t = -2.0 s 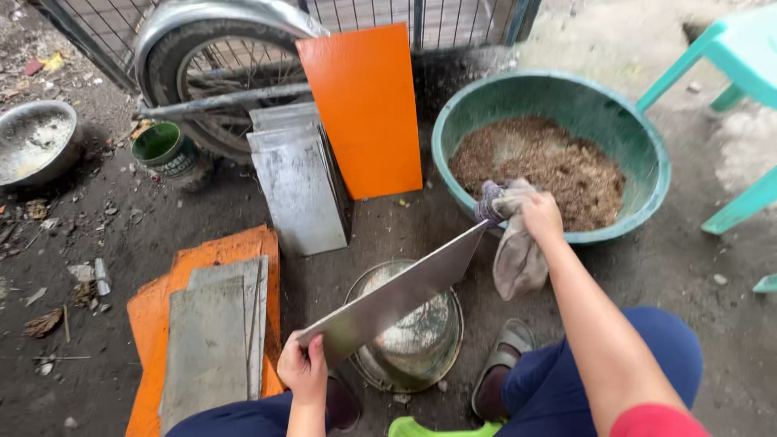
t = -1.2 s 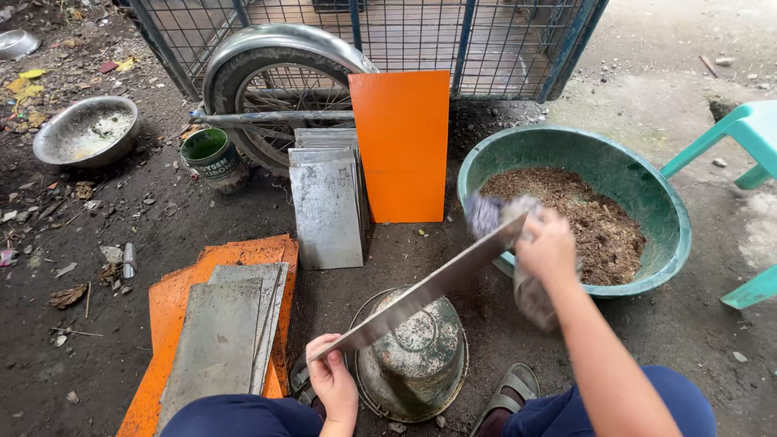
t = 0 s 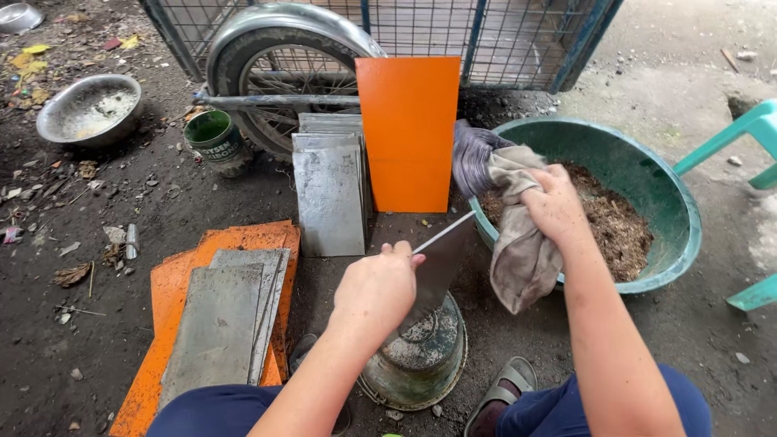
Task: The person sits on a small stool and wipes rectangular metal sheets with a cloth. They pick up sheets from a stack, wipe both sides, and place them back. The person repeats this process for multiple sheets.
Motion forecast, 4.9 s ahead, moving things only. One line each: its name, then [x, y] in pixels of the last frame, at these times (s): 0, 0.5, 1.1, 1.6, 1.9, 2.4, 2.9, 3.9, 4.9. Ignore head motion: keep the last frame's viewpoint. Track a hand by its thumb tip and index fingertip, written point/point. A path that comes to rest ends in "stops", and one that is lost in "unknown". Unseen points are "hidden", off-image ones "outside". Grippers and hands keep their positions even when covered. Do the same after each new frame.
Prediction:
crumpled grey and purple cloth: [512, 218] [452, 333] [513, 258] [495, 245] [521, 271] [504, 320] [411, 326] [464, 269] [539, 274]
rectangular metal sheet: [435, 265] [425, 279] [405, 305] [409, 303] [414, 304] [393, 308] [392, 353] [398, 331] [399, 323]
left hand: [419, 257]/[399, 262] [409, 274]/[386, 270] [348, 332]/[343, 318] [406, 303]/[390, 304] [402, 305]/[390, 306] [374, 283]/[363, 281] [359, 309]/[352, 324] [308, 355]/[282, 366] [339, 348]/[343, 345]
right hand: [523, 190]/[511, 179] [445, 296]/[436, 282] [492, 270]/[487, 259] [502, 258]/[498, 249] [536, 251]/[529, 235] [519, 289]/[517, 293] [393, 361]/[378, 333] [470, 258]/[457, 243] [537, 264]/[532, 243]

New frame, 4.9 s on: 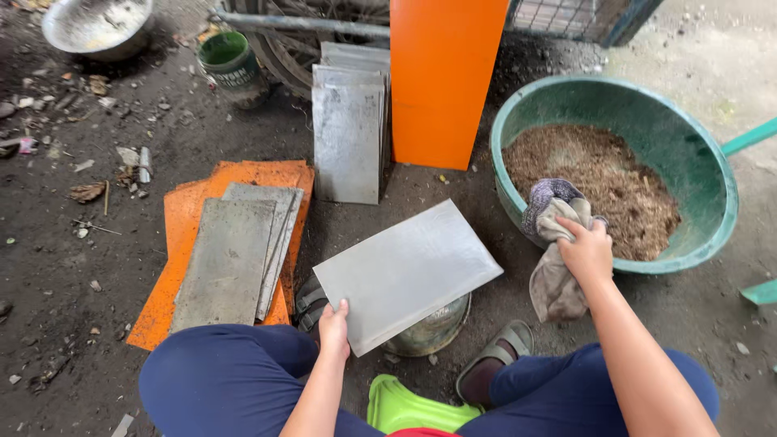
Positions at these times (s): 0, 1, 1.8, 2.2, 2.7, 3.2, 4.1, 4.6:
crumpled grey and purple cloth: [559, 243] [487, 290] [398, 289] [452, 260] [435, 266] [430, 289] [439, 271] [444, 261]
rectangular metal sheet: [407, 276] [393, 250] [376, 251] [340, 265] [312, 128] [347, 158] [349, 144] [349, 144]
left hand: [346, 292]/[350, 290] [313, 285]/[315, 280] [343, 292]/[340, 285] [292, 298]/[292, 294] [250, 126]/[256, 121] [336, 125]/[341, 127] [213, 210]/[205, 188] [240, 313]/[214, 314]
right hand: [558, 232]/[556, 210] [481, 252]/[477, 244] [402, 324]/[387, 306] [453, 263]/[443, 238] [416, 288]/[405, 270] [416, 325]/[408, 310] [425, 304]/[414, 287] [429, 286]/[418, 268]

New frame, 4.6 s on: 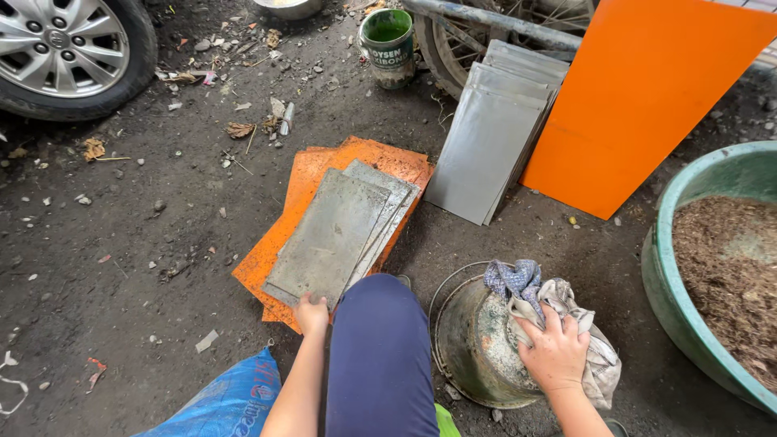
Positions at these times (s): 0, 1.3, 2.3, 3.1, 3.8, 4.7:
crumpled grey and purple cloth: [552, 322] [570, 319] [471, 323] [709, 348] [533, 335] [514, 309]
stained rectangular metal sheet: [328, 238] [286, 203] [543, 334] [539, 346] [531, 345] [539, 344]
left hand: [327, 288]/[305, 279] [243, 217]/[232, 217] [446, 325]/[448, 313] [450, 329]/[445, 327] [452, 308]/[444, 318] [453, 305]/[443, 317]
right hand: [524, 341]/[519, 317] [565, 340]/[565, 313] [440, 334]/[441, 297] [713, 322]/[733, 329] [519, 370]/[519, 355] [487, 326]/[489, 311]

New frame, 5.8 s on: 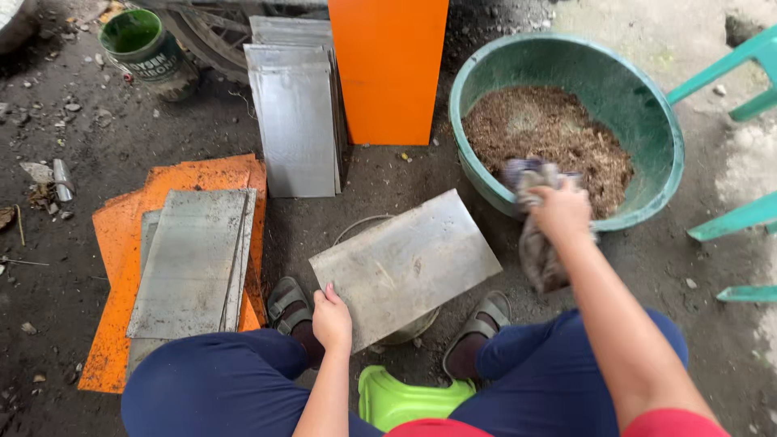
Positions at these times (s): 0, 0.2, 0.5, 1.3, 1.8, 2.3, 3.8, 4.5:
crumpled grey and purple cloth: [543, 218] [398, 234] [450, 208] [545, 214] [517, 226] [360, 260] [502, 212] [510, 219]
stained rectangular metal sheet: [404, 269] [404, 269] [391, 273] [392, 268] [370, 267] [394, 288] [391, 275] [395, 274]
left hand: [329, 278]/[328, 295] [329, 279]/[329, 295] [328, 283]/[326, 298] [466, 245]/[453, 231] [293, 235]/[286, 253] [312, 292]/[310, 311] [316, 277]/[314, 297] [320, 275]/[319, 296]
right hand: [532, 206]/[532, 189] [395, 242]/[386, 232] [438, 218]/[444, 219] [548, 208]/[541, 185] [513, 211]/[506, 190] [354, 283]/[352, 276] [499, 221]/[488, 209] [496, 210]/[493, 195]

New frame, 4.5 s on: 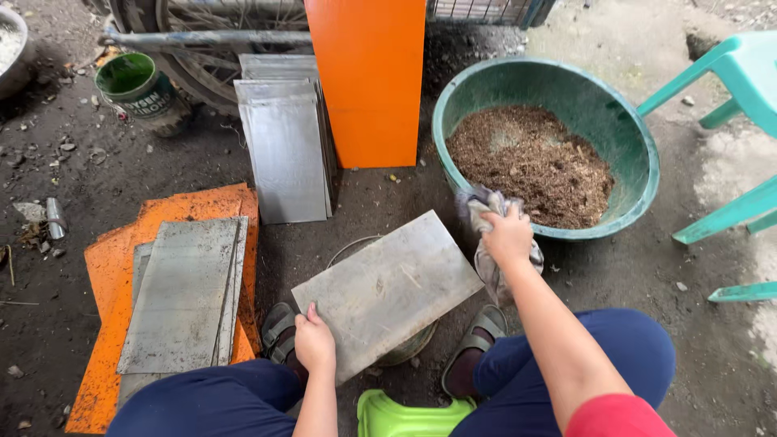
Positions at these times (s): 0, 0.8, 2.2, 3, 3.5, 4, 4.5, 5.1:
crumpled grey and purple cloth: [495, 233] [503, 245] [352, 276] [437, 219] [434, 226] [440, 184] [464, 220] [438, 248]
stained rectangular metal sheet: [386, 294] [387, 295] [387, 288] [377, 297] [379, 300] [377, 283] [380, 296] [354, 286]
left hand: [311, 298]/[311, 319] [311, 294]/[313, 302] [311, 316]/[320, 317] [298, 298]/[300, 309] [305, 298]/[302, 311] [305, 279]/[301, 275] [319, 311]/[317, 305] [279, 287]/[284, 298]
right hand: [481, 225]/[477, 211] [490, 229]/[490, 215] [339, 297]/[322, 279] [432, 224]/[428, 214] [417, 235]/[414, 222] [448, 184]/[425, 169] [460, 238]/[455, 217] [433, 259]/[424, 251]

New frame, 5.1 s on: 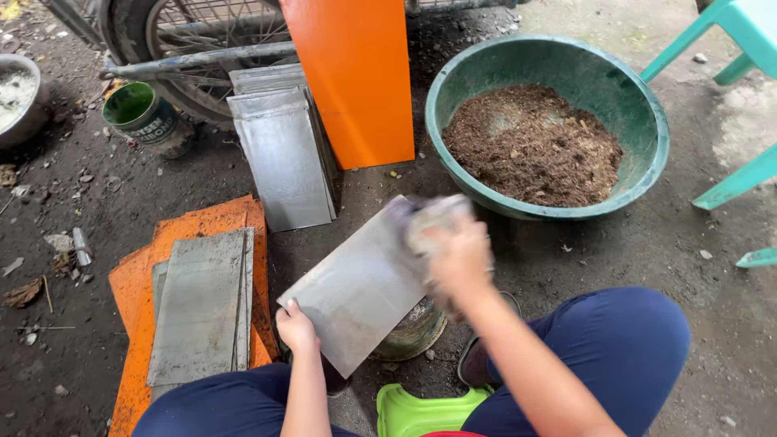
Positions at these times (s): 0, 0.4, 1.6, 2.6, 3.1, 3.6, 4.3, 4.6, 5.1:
crumpled grey and purple cloth: [437, 240] [407, 286] [463, 250] [512, 226] [466, 213] [369, 279] [388, 284] [430, 278] [513, 208]
stained rectangular metal sheet: [362, 285] [379, 287] [368, 292] [350, 262] [378, 287] [401, 303] [399, 300] [395, 303] [387, 281]
left hand: [288, 293]/[294, 303] [301, 303]/[299, 313] [422, 317]/[402, 284] [362, 174]/[359, 160] [291, 293]/[299, 294] [313, 319]/[315, 324] [317, 309]/[320, 326] [314, 312]/[313, 324] [301, 270]/[307, 271]
right hand: [433, 252]/[423, 245] [400, 313]/[389, 297] [448, 231]/[443, 226] [520, 203]/[508, 189] [464, 210]/[455, 195] [377, 294]/[370, 278] [389, 297]/[399, 269] [436, 306]/[425, 297] [524, 185]/[515, 165]

